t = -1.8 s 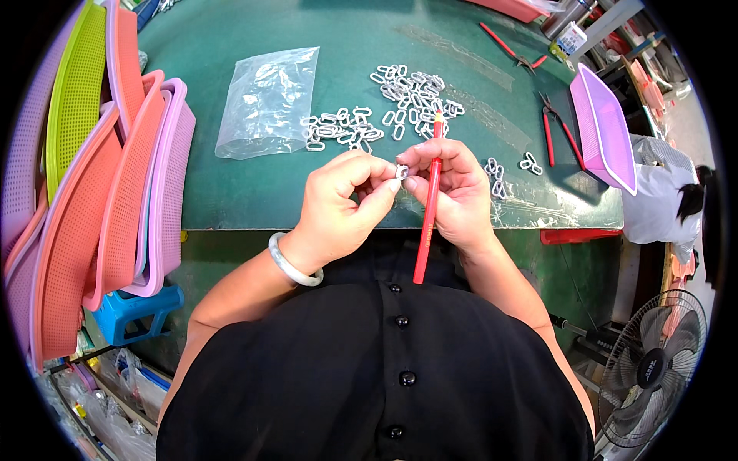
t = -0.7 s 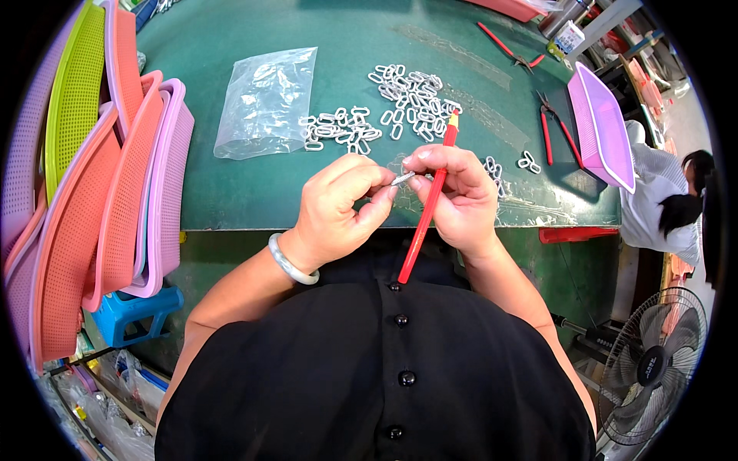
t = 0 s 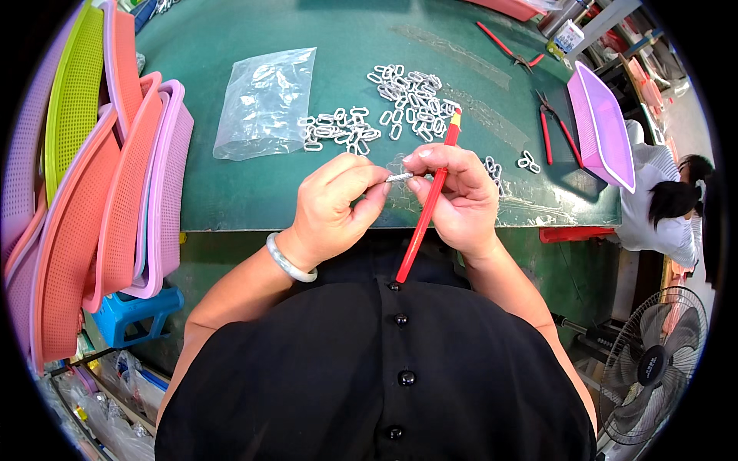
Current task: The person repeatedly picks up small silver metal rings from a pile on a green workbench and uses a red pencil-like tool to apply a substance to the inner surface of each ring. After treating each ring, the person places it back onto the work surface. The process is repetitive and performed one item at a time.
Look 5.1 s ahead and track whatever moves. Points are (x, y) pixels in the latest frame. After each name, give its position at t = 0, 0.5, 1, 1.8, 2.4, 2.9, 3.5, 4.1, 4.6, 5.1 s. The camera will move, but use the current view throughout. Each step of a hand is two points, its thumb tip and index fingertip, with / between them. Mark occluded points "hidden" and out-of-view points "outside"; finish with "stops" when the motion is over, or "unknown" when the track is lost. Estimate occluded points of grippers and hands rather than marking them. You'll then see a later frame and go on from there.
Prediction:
red pencil: (432, 198) (431, 199) (428, 200) (430, 201) (431, 197) (430, 195) (428, 194) (480, 184) (474, 192) (471, 194)
right hand: (415, 184)/(423, 159) (414, 187)/(422, 159) (414, 187)/(416, 157) (412, 187)/(414, 158) (412, 182)/(417, 153) (411, 179)/(417, 149) (411, 180)/(416, 153) (448, 173)/(437, 150) (443, 187)/(440, 173) (438, 189)/(435, 175)

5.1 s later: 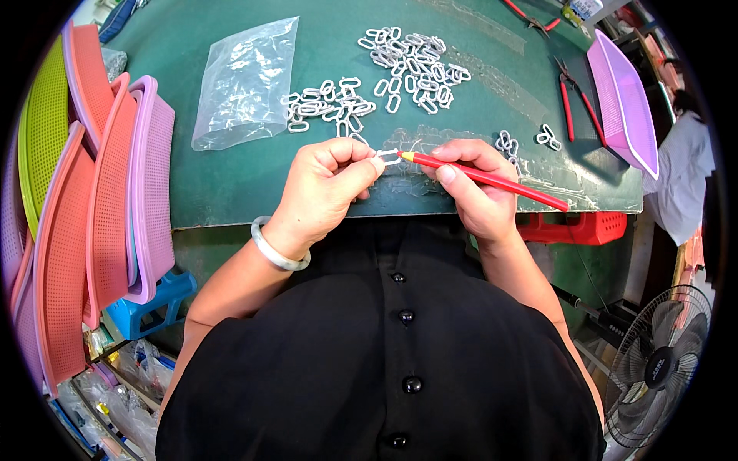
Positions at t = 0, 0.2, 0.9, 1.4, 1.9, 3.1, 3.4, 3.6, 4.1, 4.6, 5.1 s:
red pencil: (483, 177) (487, 175) (486, 175) (485, 176) (489, 172) (459, 180) (481, 167) (483, 161) (481, 161) (473, 172) (460, 182)
right hand: (443, 171)/(440, 155) (445, 166)/(441, 153) (447, 165)/(442, 152) (447, 168)/(442, 154) (450, 160)/(444, 136) (407, 166)/(411, 128) (443, 145)/(430, 119) (452, 145)/(433, 123) (454, 152)/(435, 139) (433, 162)/(421, 131) (406, 182)/(408, 138)

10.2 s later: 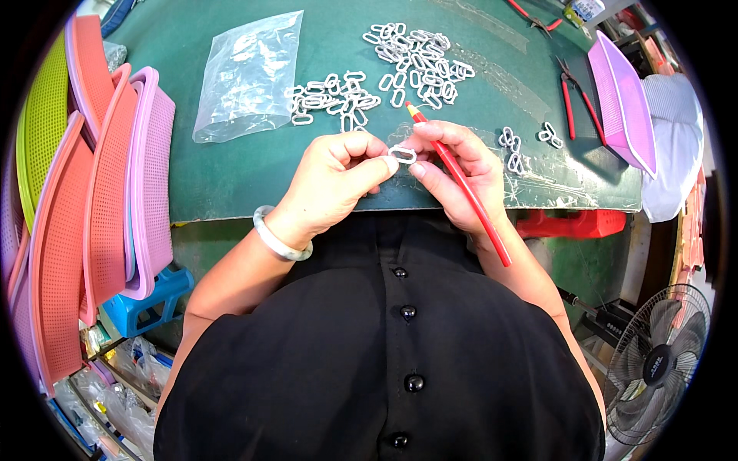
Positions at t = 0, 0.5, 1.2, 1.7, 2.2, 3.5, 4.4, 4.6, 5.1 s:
red pencil: (464, 181) (466, 180) (475, 180) (527, 143) (447, 114) (396, 184) (395, 181) (442, 163) (437, 172)
silver oval metal ring: (402, 154) (404, 156) (413, 157) hidden hidden (511, 122) stops
left hand: (394, 161)/(394, 169) (394, 168)/(396, 178) (397, 172)/(395, 183) (395, 168)/(397, 180) (392, 172)/(395, 179) (362, 146)/(362, 160) stops
right hand: (416, 169)/(418, 128) (418, 165)/(418, 128) (431, 155)/(433, 123) (513, 113)/(519, 94) (462, 94)/(458, 73) (396, 156)/(392, 126) (391, 155)/(390, 130) (406, 144)/(402, 123) (394, 163)/(393, 135)

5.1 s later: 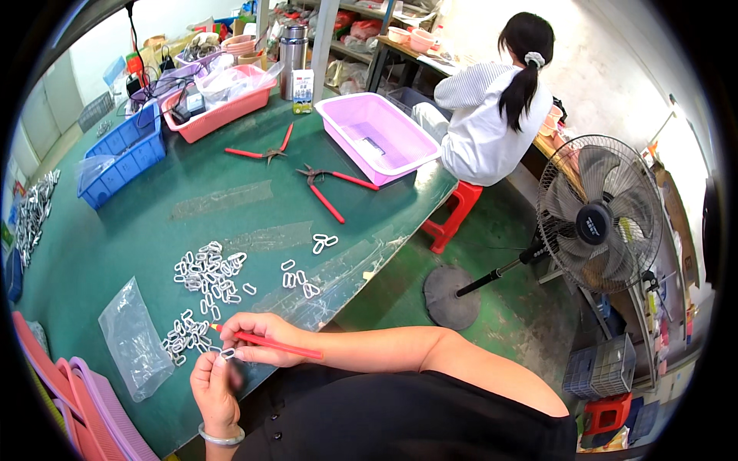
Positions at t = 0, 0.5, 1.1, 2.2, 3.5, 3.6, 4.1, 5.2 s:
silver oval metal ring: (227, 353) (229, 348) (237, 344) (200, 325) (205, 334) (206, 335) (208, 336) (238, 344)
left hand: (217, 357)/(225, 364) (223, 355)/(230, 360) (228, 349)/(236, 351) (188, 324)/(200, 326) unknown
right hand: (239, 356)/(225, 341) (240, 353)/(229, 339) (249, 346)/(234, 327) (253, 344)/(237, 332) stops

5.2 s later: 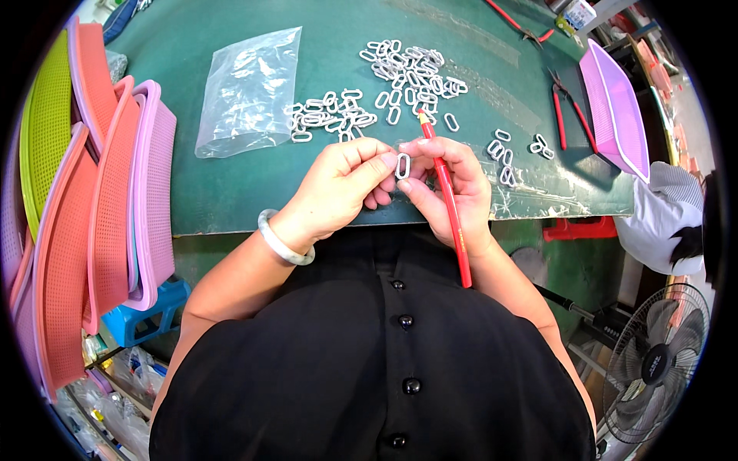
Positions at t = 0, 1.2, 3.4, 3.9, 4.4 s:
red pencil: (450, 198) (477, 177) (482, 177) stops
right hand: (407, 184)/(419, 147) (453, 162)/(437, 139) (442, 164)/(431, 157) stops

